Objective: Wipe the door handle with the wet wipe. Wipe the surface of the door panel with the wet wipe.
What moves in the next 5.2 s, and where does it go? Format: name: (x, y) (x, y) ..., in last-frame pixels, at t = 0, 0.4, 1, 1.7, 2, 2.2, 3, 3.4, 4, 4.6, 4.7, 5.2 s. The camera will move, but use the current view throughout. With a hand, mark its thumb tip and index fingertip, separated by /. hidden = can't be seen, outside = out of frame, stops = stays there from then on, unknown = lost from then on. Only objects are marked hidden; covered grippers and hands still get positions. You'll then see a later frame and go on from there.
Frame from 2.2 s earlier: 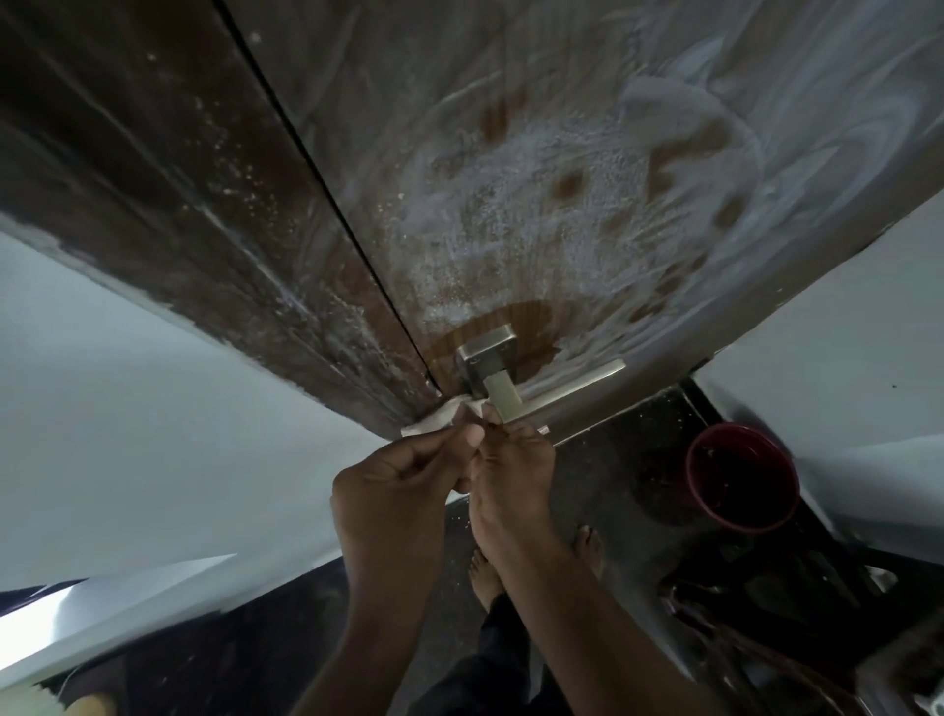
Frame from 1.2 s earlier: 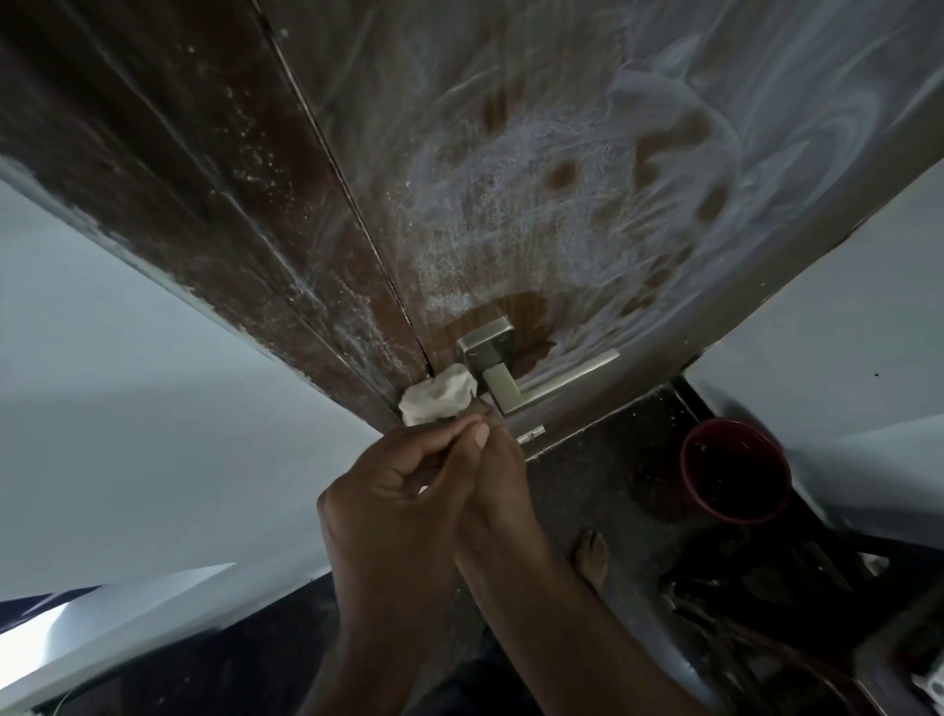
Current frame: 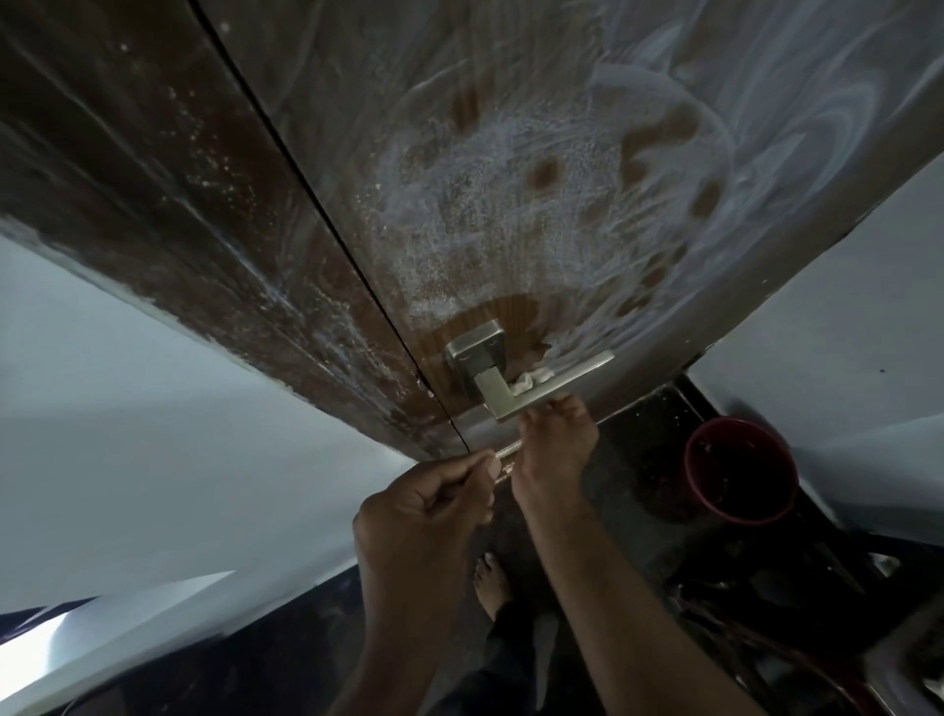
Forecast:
crumpled white wet wipe: (533, 381) (490, 373) (384, 353) (347, 339) (333, 347) (202, 178) (391, 168) (247, 127) (566, 146) (429, 285) (420, 322) (424, 341)

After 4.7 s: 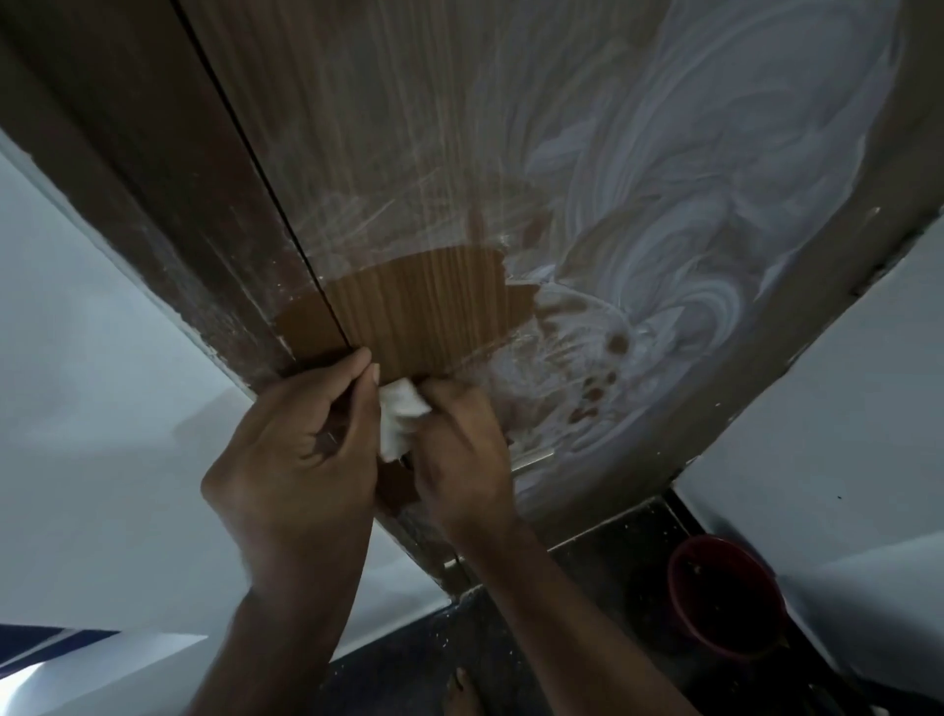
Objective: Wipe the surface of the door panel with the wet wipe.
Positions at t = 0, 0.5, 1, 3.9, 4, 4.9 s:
crumpled white wet wipe: (400, 412) (402, 426) (454, 404) (530, 295) (573, 357) (537, 418)
left hand: (358, 368)/(350, 353) (362, 375)/(354, 365) (379, 380)/(368, 362) unknown
right hand: (418, 408)/(414, 402) (414, 425)/(411, 420) (469, 397)/(473, 402) (562, 306)/(566, 291) (579, 365)/(590, 354) (549, 413)/(546, 409)

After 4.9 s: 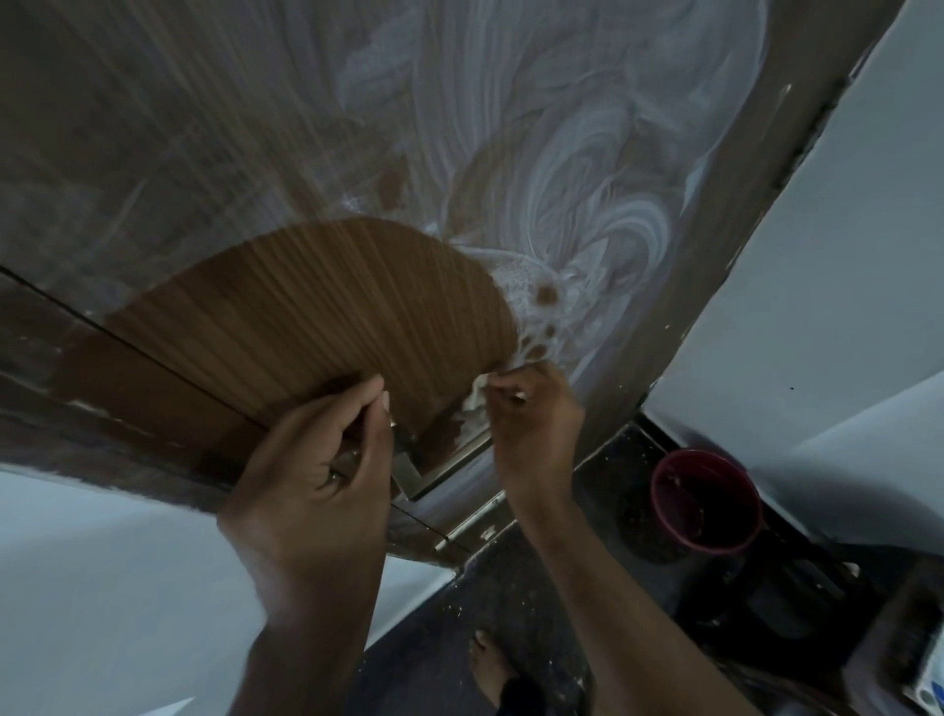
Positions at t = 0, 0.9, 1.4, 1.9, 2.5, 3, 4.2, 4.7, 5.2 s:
crumpled white wet wipe: (476, 394) (456, 408) (476, 413) (461, 438) (496, 394) (511, 372) (498, 395) (515, 385) (493, 418)
left hand: (373, 400)/(363, 382) (384, 410)/(378, 393) (402, 425)/(396, 405) (411, 423)/(405, 403) (417, 416)/(412, 398) (409, 410)/(400, 392) (392, 426)/(385, 414) (393, 431)/(384, 420) (428, 421)/(422, 409)
right hand: (489, 385)/(484, 382) (464, 399)/(453, 398) (472, 417)/(482, 404) (459, 444)/(458, 438) (500, 399)/(497, 391) (518, 368)/(533, 350) (502, 411)/(509, 407) (517, 405)/(521, 379) (489, 429)/(496, 419)

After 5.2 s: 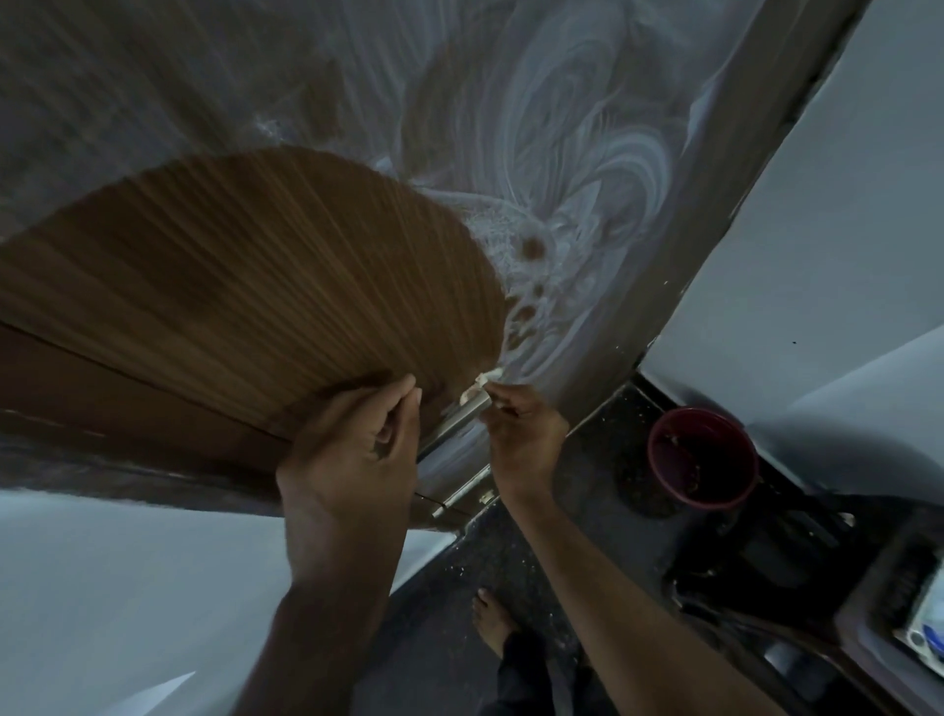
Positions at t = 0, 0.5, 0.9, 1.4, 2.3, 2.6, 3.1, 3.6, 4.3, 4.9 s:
crumpled white wet wipe: (481, 385) (485, 371) (459, 395) (518, 305) (423, 456) (417, 454) (400, 482) (399, 481) (424, 464) (441, 448)
left hand: (405, 393)/(398, 380) (415, 396)/(408, 382) (430, 422)/(423, 406) (408, 418)/(401, 400) (399, 430)/(392, 410) (394, 437)/(392, 415) (401, 444)/(398, 422) (394, 444)/(393, 430) (372, 468)/(368, 458) (390, 435)/(390, 419)
right hand: (478, 397)/(485, 386) (484, 385)/(492, 374) (464, 416)/(463, 405) (516, 324)/(526, 307) (425, 457)/(425, 457) (414, 454)/(411, 453) (406, 479)/(399, 479) (407, 480)/(409, 479) (432, 474)/(424, 474) (446, 449)/(444, 446)

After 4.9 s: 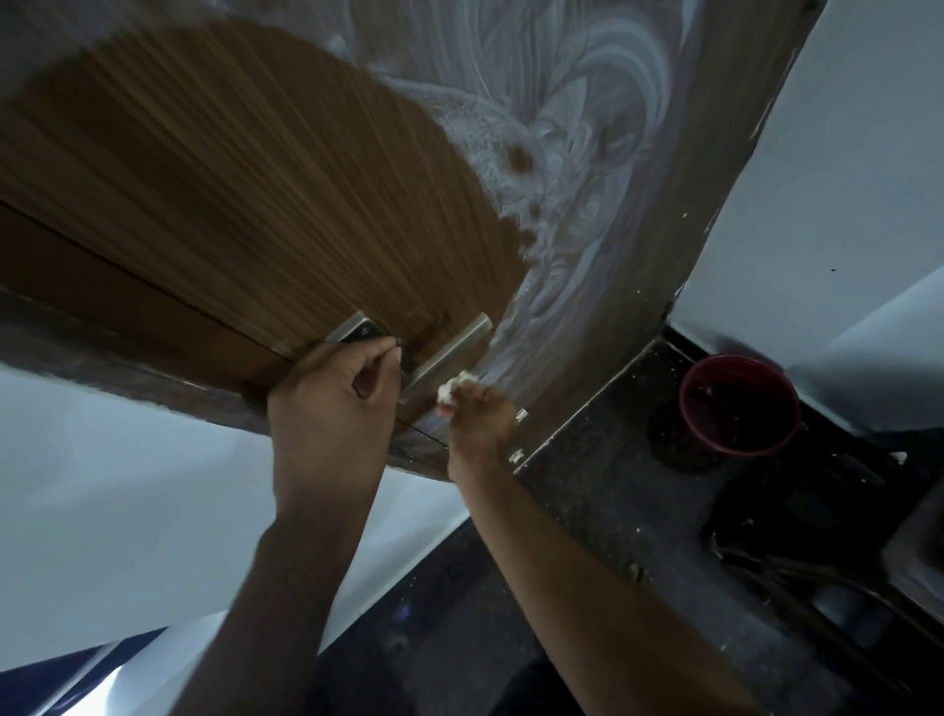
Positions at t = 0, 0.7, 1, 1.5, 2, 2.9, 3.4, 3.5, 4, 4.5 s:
crumpled white wet wipe: (454, 388) (497, 333) (506, 304) (508, 287) (510, 257) (495, 209) (475, 172) (508, 250) (421, 422) (419, 424)
left hand: (390, 355)/(391, 343) (400, 344)/(396, 328) (392, 313)/(390, 300) (384, 289)/(382, 280) (386, 283)/(379, 282) (336, 342)/(331, 333) (323, 351)/(316, 339) (326, 350)/(321, 338) (331, 342)/(324, 334) (328, 340)/(324, 333)
right hand: (459, 390)/(456, 386) (512, 340)/(500, 332) (508, 306)/(507, 297) (508, 285)/(516, 277) (509, 258)/(516, 246) (495, 218)/(505, 192) (477, 190)/(486, 170) (510, 257)/(517, 240) (444, 428)/(426, 427) (422, 433)/(419, 428)

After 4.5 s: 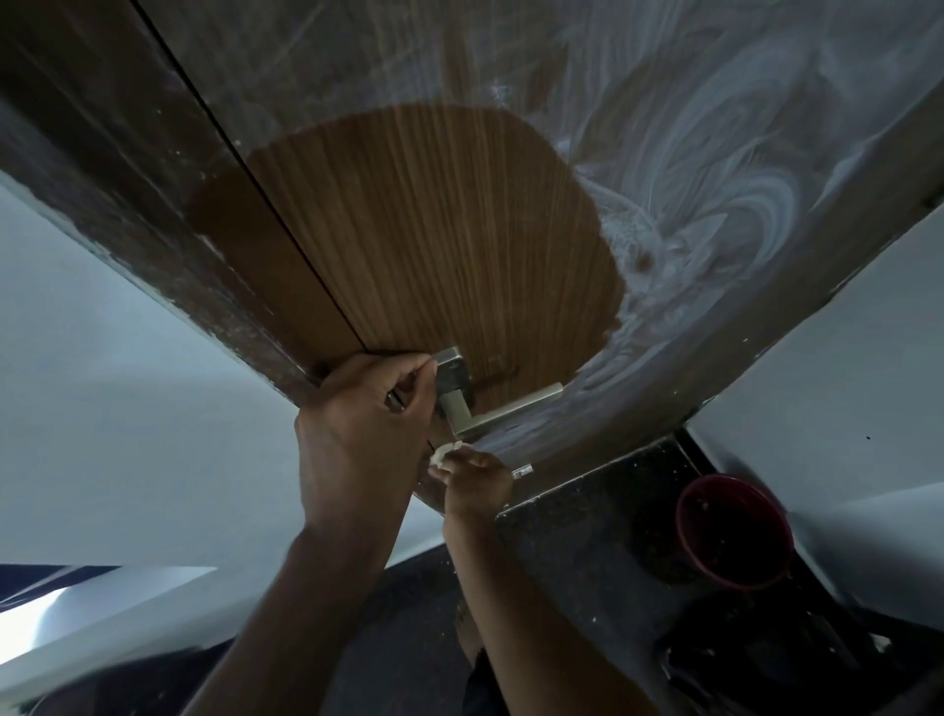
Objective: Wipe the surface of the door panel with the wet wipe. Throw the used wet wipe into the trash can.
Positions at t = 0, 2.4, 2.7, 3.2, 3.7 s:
crumpled white wet wipe: (445, 453) (385, 298) (605, 314) (887, 455) outside
left hand: (425, 366)/(422, 358) (388, 357)/(393, 333) (557, 345)/(564, 330) (798, 422)/(809, 414) (860, 499)/(862, 496)
right hand: (445, 463)/(444, 457) (416, 306)/(416, 286) (624, 321)/(633, 303) (894, 471)/(904, 456) outside

